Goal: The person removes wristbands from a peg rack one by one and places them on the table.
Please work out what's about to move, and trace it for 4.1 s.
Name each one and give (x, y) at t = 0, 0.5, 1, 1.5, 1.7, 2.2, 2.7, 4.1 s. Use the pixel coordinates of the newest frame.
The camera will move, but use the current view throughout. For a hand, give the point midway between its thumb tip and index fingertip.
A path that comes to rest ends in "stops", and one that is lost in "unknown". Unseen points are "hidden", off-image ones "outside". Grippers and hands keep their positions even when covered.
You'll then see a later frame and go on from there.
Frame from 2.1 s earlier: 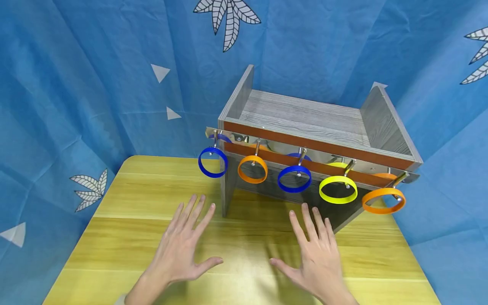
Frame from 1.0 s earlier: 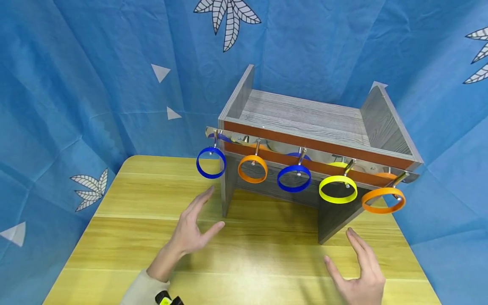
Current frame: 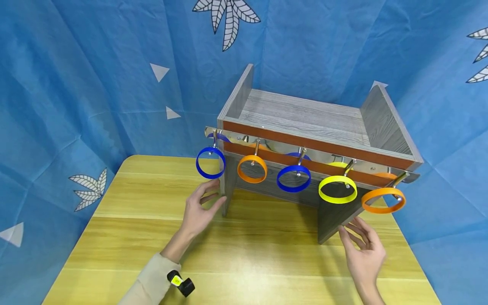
gray wooden shelf with peg rack: (305, 148) (305, 148) (304, 149) (303, 149) (303, 148) (295, 148) (279, 147) (256, 138)
orange wristband: (383, 201) (383, 201) (383, 201) (383, 201) (383, 201) (374, 197) (360, 188) (333, 166)
yellow wristband: (337, 189) (337, 189) (337, 189) (337, 189) (337, 189) (329, 188) (316, 183) (294, 165)
blue wristband: (294, 179) (294, 179) (294, 179) (294, 179) (294, 179) (285, 179) (274, 177) (254, 164)
left hand: (224, 189) (227, 186) (227, 187) (226, 188) (226, 188) (220, 192) (211, 194) (195, 187)
right hand: (348, 221) (346, 218) (346, 218) (345, 219) (345, 220) (340, 217) (329, 210) (310, 192)

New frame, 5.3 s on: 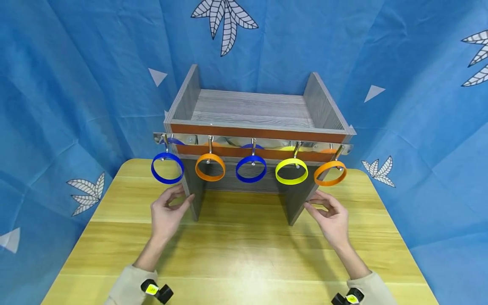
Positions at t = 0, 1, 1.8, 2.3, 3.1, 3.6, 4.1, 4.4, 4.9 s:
orange wristband: (330, 173) (330, 173) (330, 173) (332, 174) (331, 175) (332, 176) (336, 175) (340, 177) (346, 188)
right hand: (310, 198) (340, 186) (345, 170) (343, 170) (344, 173) (345, 172) (350, 169) (354, 172) (361, 184)

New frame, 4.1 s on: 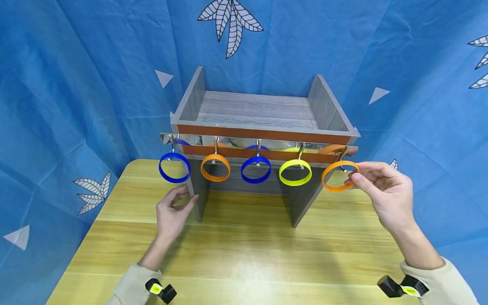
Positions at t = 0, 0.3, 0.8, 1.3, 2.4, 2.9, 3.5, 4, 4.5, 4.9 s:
orange wristband: (340, 176) (344, 178) (351, 189) (350, 205) (327, 227) (321, 235) (319, 241) (318, 245) (321, 241) (321, 241)
right hand: (354, 171) (358, 173) (365, 185) (364, 201) (337, 223) (330, 231) (327, 236) stops

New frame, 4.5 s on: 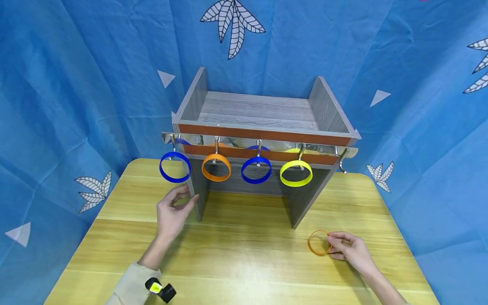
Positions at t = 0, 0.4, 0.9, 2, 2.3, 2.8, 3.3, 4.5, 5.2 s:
right hand: (328, 236) (328, 237) (329, 240) (328, 224) (321, 216) (315, 200) (310, 188) (300, 180) (304, 179)

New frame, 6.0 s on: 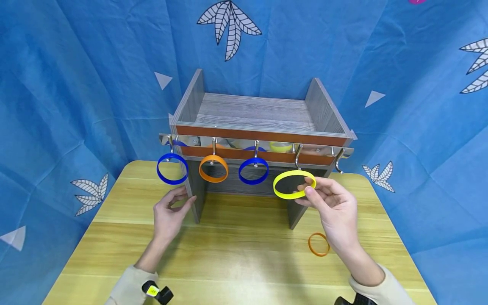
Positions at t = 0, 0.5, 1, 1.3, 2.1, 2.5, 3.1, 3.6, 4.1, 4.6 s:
yellow wristband: (294, 185) (294, 197) (295, 211) (293, 219) (287, 238) (286, 241) (284, 243) stops
right hand: (306, 184) (304, 196) (305, 208) (303, 217) (295, 234) (294, 237) (292, 239) (292, 240) (294, 241) (298, 242)

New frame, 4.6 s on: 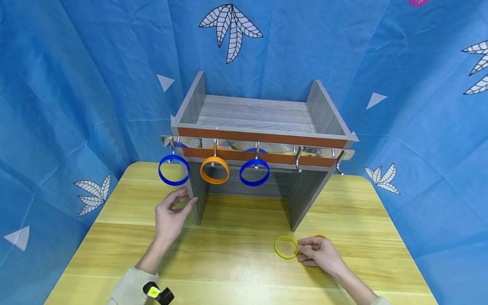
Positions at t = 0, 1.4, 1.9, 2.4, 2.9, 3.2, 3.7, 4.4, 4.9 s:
right hand: (299, 245) (292, 213) (288, 200) (276, 184) (267, 179) (264, 179) (263, 182) (264, 183) (268, 180)

